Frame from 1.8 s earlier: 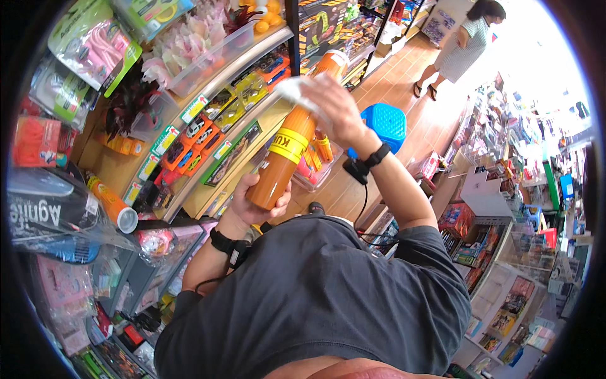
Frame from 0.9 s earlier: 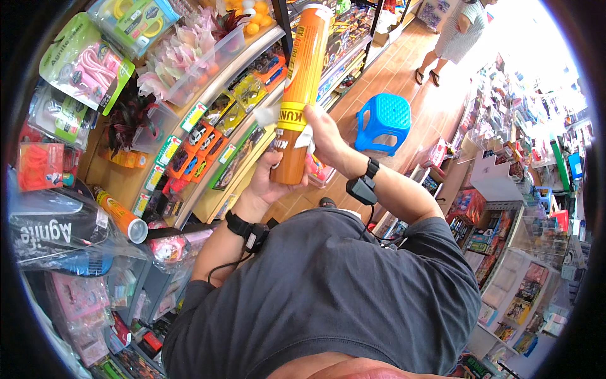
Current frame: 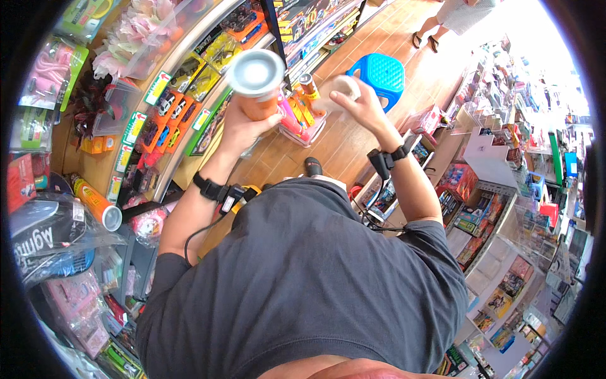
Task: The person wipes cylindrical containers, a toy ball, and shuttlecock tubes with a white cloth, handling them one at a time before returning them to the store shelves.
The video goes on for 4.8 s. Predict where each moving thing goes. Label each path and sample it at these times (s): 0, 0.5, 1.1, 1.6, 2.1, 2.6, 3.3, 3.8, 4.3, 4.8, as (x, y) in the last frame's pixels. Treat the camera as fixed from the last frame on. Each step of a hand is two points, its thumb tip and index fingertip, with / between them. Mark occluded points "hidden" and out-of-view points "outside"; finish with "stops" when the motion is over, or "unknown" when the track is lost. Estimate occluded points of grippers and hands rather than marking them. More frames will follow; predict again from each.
orange shuttlecock tube: (257, 93) (320, 86) (313, 95) (305, 95) stops
orange shuttlecock tube: (94, 201) (94, 201) (94, 201) (94, 201) (94, 201) (94, 201) (104, 207) (125, 206) (191, 188) (218, 168)
white cloth: (339, 91) (352, 70) hidden hidden hidden (350, 130) (339, 142) (319, 143) (128, 148) (181, 99)
left hand: (279, 115)/(268, 84) (312, 106)/(286, 69) (235, 192)/(229, 190) (242, 222)/(237, 220) (243, 220)/(238, 219) (189, 220)/(195, 213) (104, 233)/(112, 219) (171, 250)/(160, 231) (218, 253)/(192, 231) (207, 257)/(209, 220)
right hand: (333, 92)/(334, 83) (322, 78)/(328, 57) (306, 88)/(315, 76) (295, 86)/(305, 74) (300, 89)/(311, 84) (339, 124)/(343, 122) (331, 134)/(330, 136) (310, 137)/(308, 132) (139, 135)/(133, 123) (181, 92)/(181, 84)

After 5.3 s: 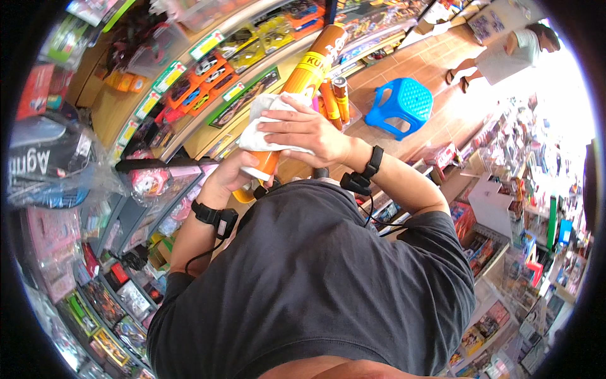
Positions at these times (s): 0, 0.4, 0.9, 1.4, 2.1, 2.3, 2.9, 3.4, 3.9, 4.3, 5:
orange shuttlecock tube: (295, 98) (317, 78) (359, 93) (346, 99) (326, 99) (331, 98) (327, 110) stops
white cloth: (270, 123) (377, 99) (404, 95) hidden hidden hidden (366, 127) (367, 145) (369, 162) (260, 120) (218, 73)
long orange ball box: (123, 81) (123, 81) (123, 81) (123, 81) (123, 81) (123, 81) (123, 81) (114, 80) (102, 117) (168, 147) (211, 145)
left hand: (255, 153)/(277, 149) (283, 127)/(309, 124) (314, 134)/(316, 99) (259, 172)/(246, 165) (260, 223)/(248, 222) (244, 205)/(234, 201) (132, 98)/(112, 105) (122, 75)/(121, 83) (113, 150)/(112, 133) (149, 197)/(171, 181) (188, 189)/(202, 176)
right hand: (287, 147)/(273, 135) (400, 85)/(384, 83) (412, 66)/(404, 66) (345, 85)/(358, 79) (321, 94)/(331, 78) (323, 92)/(331, 73) (357, 115)/(364, 115) (373, 148)/(383, 148) (363, 138)/(366, 136) (263, 119)/(253, 109) (234, 55)/(228, 53)

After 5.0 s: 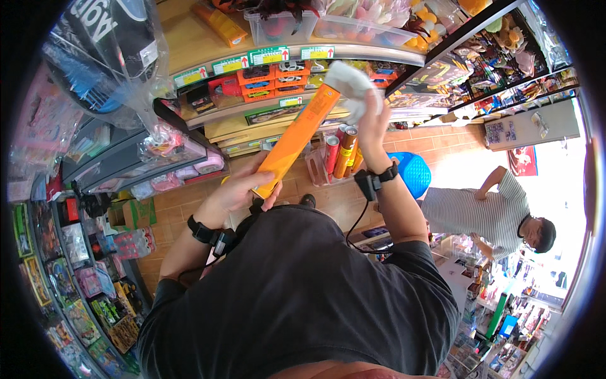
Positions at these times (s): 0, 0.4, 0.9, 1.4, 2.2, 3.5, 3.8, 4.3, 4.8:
white cloth: (352, 87) (322, 123) (391, 159) (388, 179) hidden (336, 134) (321, 108) (318, 114) (335, 133)
long orange ball box: (297, 138) (295, 148) (342, 141) (377, 159) hidden hidden hidden hidden hidden
long orange ball box: (220, 24) (220, 24) (220, 24) (220, 24) (220, 24) (214, 21) (199, 29) (196, 56) (282, 96)
left hand: (273, 169)/(283, 163) (285, 168)/(284, 142) (317, 160)/(320, 134) (347, 161)/(350, 133) (267, 103)/(258, 94) (211, 60)/(215, 47) (188, 74)/(180, 70) (186, 84)/(163, 86) (237, 50)/(244, 50)
right hand: (380, 87)/(367, 78) (341, 122)/(341, 111) (388, 153)/(387, 146) (391, 160)/(395, 157) (366, 149)/(378, 146) (329, 116)/(327, 116) (306, 98)/(301, 95) (314, 99)/(309, 100) (339, 111)/(335, 106)

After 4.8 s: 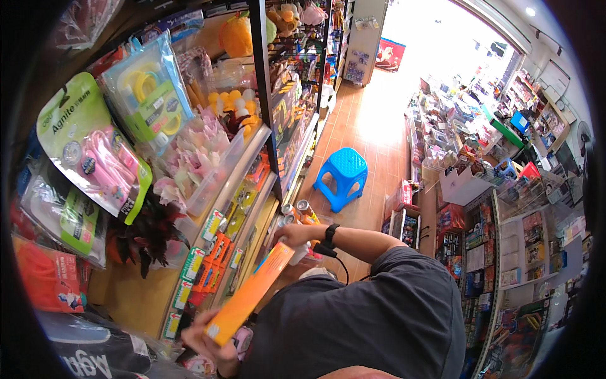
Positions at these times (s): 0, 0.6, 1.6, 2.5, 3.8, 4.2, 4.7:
white cloth: (297, 250) (340, 154) (358, 176) (361, 171) (331, 190) (311, 245) (233, 335)
long orange ball box: (250, 294) (302, 200) (326, 199) (345, 186) hidden hidden hidden
black Agnite racket bag in plastic wrap: (95, 355) (95, 355) (95, 355) (95, 355) (95, 355) (95, 355) (132, 347)
left hand: (203, 321)/(204, 311) (266, 215)/(272, 206) (311, 223)/(312, 214) (324, 237)/(316, 240) (340, 273)/(341, 273) (290, 319)/(281, 313) (174, 377)/(150, 367)
right hand: (282, 236)/(276, 234) (348, 146)/(337, 136) (357, 165)/(353, 166) (352, 172)/(350, 165) (334, 186)/(328, 183) (309, 237)/(299, 244) (236, 332)/(210, 321)

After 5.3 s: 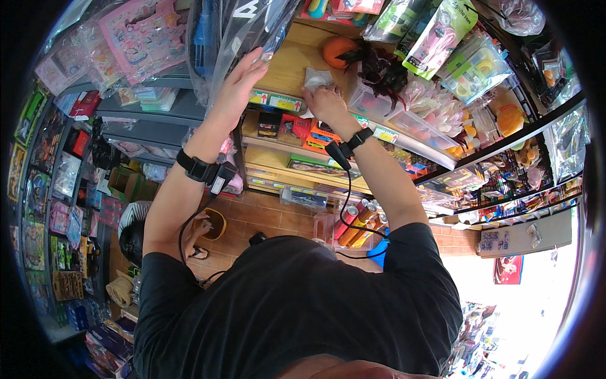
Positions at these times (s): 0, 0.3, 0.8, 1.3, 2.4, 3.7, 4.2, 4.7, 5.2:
white cloth: (317, 83) (316, 81) (335, 82) (306, 61) (281, 59) (282, 63) (281, 53) (281, 46) (260, 70)
black Agnite racket bag in plastic wrap: (241, 28) (240, 19) outside outside outside outside outside outside outside
left hand: (261, 63)/(262, 48) (257, 63)/(259, 48) (263, 63)/(259, 46) (259, 59)/(259, 44) (257, 54)/(259, 43) (251, 56)/(251, 46) (246, 54)/(247, 45) (242, 51)/(248, 42) (237, 62)/(240, 50)
right hand: (307, 87)/(321, 89) (310, 88)/(313, 81) (313, 81)/(320, 80) (288, 57)/(298, 51) (270, 46)/(270, 47) (285, 62)/(287, 59) (280, 32)/(279, 27) (275, 37)/(274, 36) (259, 73)/(250, 65)

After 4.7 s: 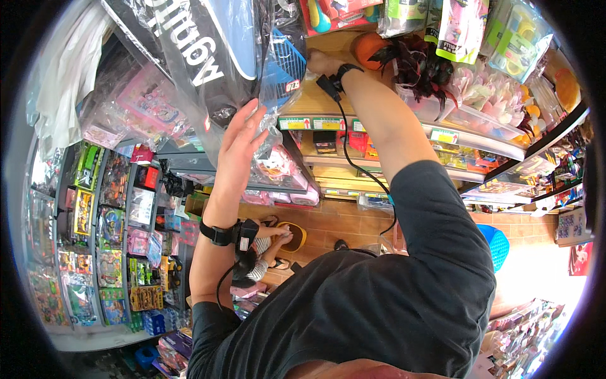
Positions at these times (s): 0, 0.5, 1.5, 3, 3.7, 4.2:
white cloth: (311, 70) (293, 107) (327, 103) hidden (298, 106) (377, 94)
black Agnite racket bag in plastic wrap: (199, 47) (208, 67) (220, 69) hidden (217, 63) (221, 68)
right hand: (301, 64)/(301, 62) (292, 111)/(282, 104) (321, 103)/(323, 98) (299, 55)/(300, 47) (304, 111)/(298, 106) (360, 104)/(362, 99)

